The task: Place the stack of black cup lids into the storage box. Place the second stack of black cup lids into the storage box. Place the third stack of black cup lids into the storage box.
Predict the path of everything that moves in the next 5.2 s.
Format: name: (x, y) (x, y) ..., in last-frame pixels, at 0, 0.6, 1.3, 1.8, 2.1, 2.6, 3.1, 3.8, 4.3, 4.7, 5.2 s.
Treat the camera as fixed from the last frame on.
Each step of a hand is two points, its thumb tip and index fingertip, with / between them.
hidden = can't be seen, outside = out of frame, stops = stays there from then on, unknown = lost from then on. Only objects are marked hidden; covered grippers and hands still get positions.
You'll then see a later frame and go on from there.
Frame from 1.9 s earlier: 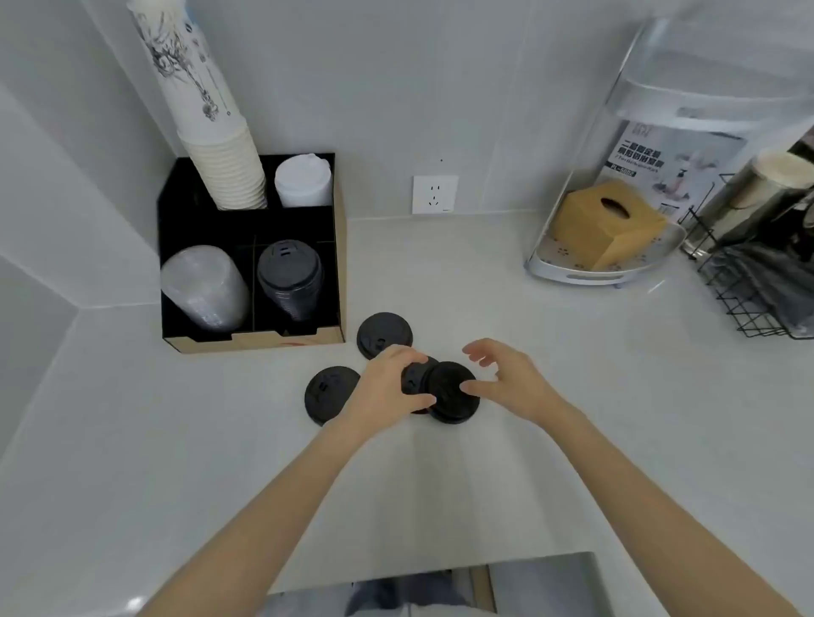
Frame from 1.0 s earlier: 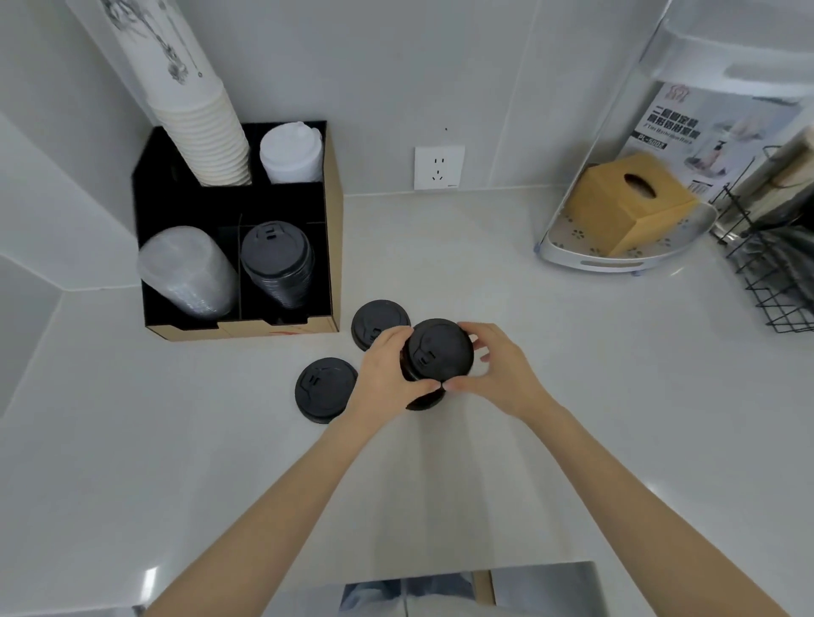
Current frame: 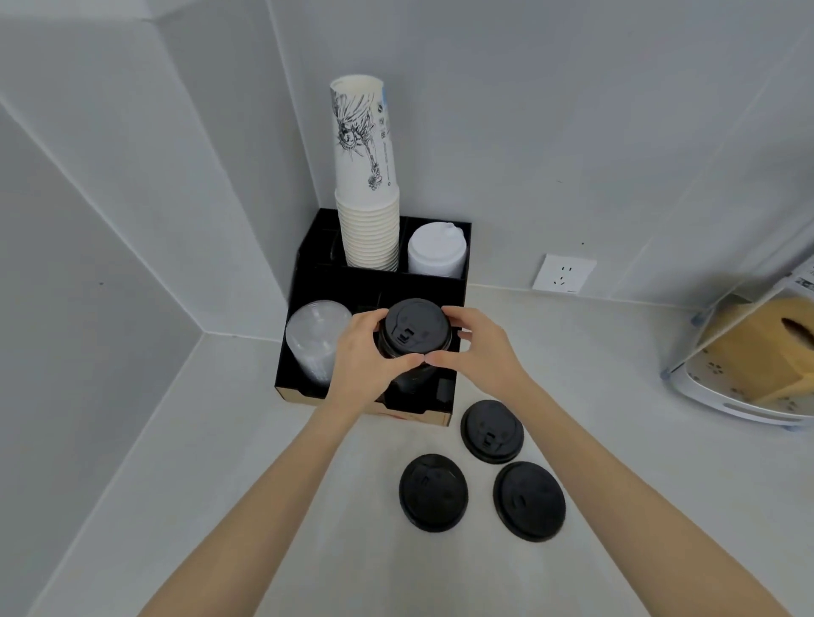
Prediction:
stack of black cup lids: (432, 492) (432, 492) (432, 492) (433, 491) (431, 489) (426, 421) (408, 327) stops
left hand: (424, 356)/(394, 311) (416, 366)/(388, 325) (416, 421)/(398, 379) (437, 536)/(415, 475) (433, 528)/(415, 469) (426, 460)/(407, 394) (410, 360)/(386, 301) (410, 361)/(396, 314) (414, 368)/(385, 308) (461, 396)/(443, 353) (523, 517)/(503, 461)
right hand: (425, 357)/(437, 309) (420, 363)/(430, 316) (458, 423)/(454, 393) (436, 532)/(448, 460) (433, 527)/(446, 460) (427, 462)/(443, 394) (412, 361)/(428, 304) (414, 362)/(426, 317) (422, 367)/(451, 309) (501, 389)/(515, 346) (542, 519)/(559, 456)

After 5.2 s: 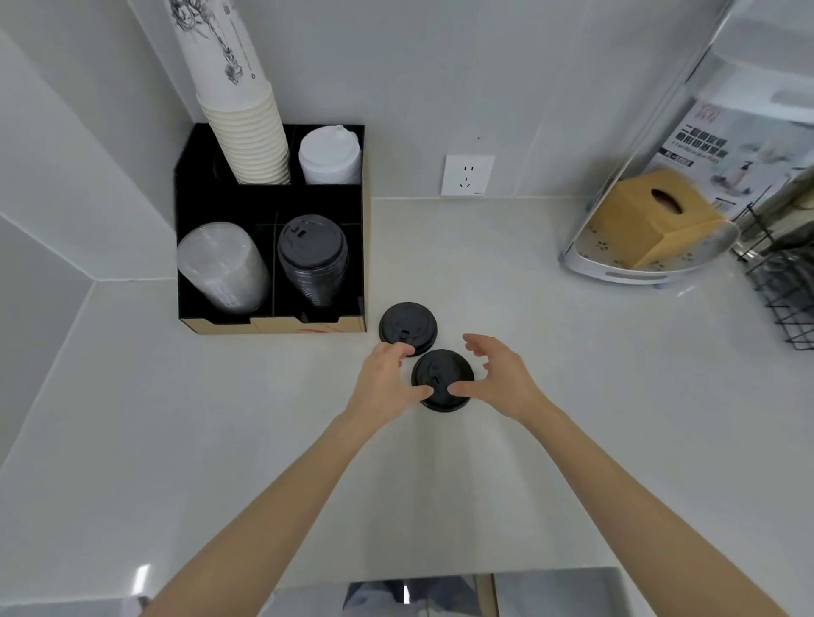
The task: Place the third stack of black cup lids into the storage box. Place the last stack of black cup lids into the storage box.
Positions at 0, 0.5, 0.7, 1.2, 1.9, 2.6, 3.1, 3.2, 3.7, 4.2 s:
stack of black cup lids: (443, 379) (444, 378) (445, 369) (408, 306) (305, 224) (309, 238) stops
left hand: (432, 390)/(414, 349) (440, 407)/(431, 362) (441, 398)/(429, 356) (405, 338)/(387, 286) (307, 256)/(275, 203) (310, 263)/(288, 221) (315, 267)/(277, 214) (318, 264)/(277, 209) (373, 251)/(356, 224) (419, 330)/(397, 295)
right hand: (449, 389)/(464, 336) (454, 410)/(456, 359) (454, 401)/(457, 350) (418, 338)/(428, 280) (314, 257)/(328, 197) (316, 265)/(331, 219) (320, 262)/(353, 202) (328, 257)/(361, 197) (403, 256)/(413, 220) (420, 338)/(432, 281)

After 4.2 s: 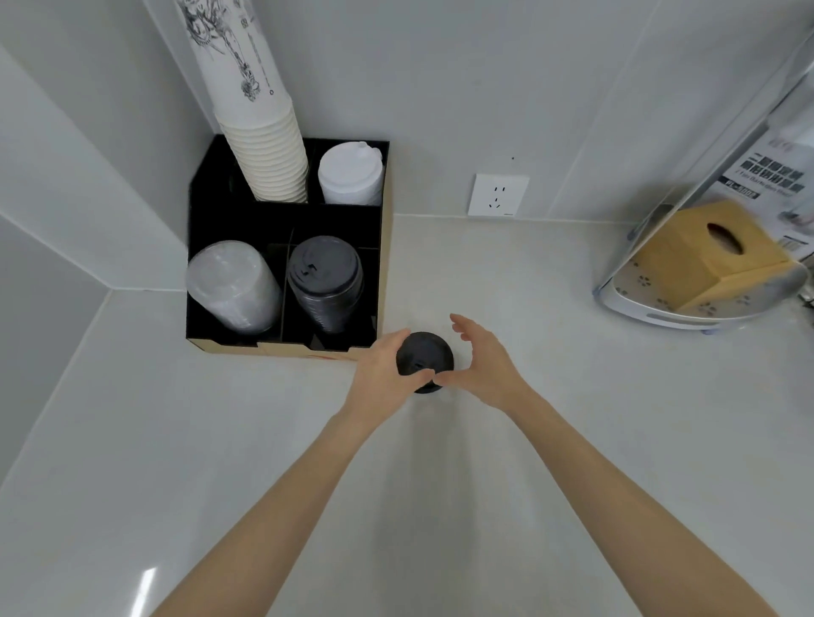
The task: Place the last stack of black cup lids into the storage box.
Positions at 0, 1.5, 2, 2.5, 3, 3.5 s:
stack of black cup lids: (425, 361) (382, 280) (329, 248) (331, 264) stops
left hand: (433, 371)/(412, 329) (381, 317)/(347, 262) (324, 281)/(291, 230) (323, 289)/(294, 248) (326, 298)/(297, 254) (326, 298)/(300, 254)
right hand: (434, 379)/(451, 316) (388, 319)/(399, 256) (328, 280)/(344, 225) (326, 289)/(340, 241) (328, 297)/(343, 247) (330, 296)/(346, 247)

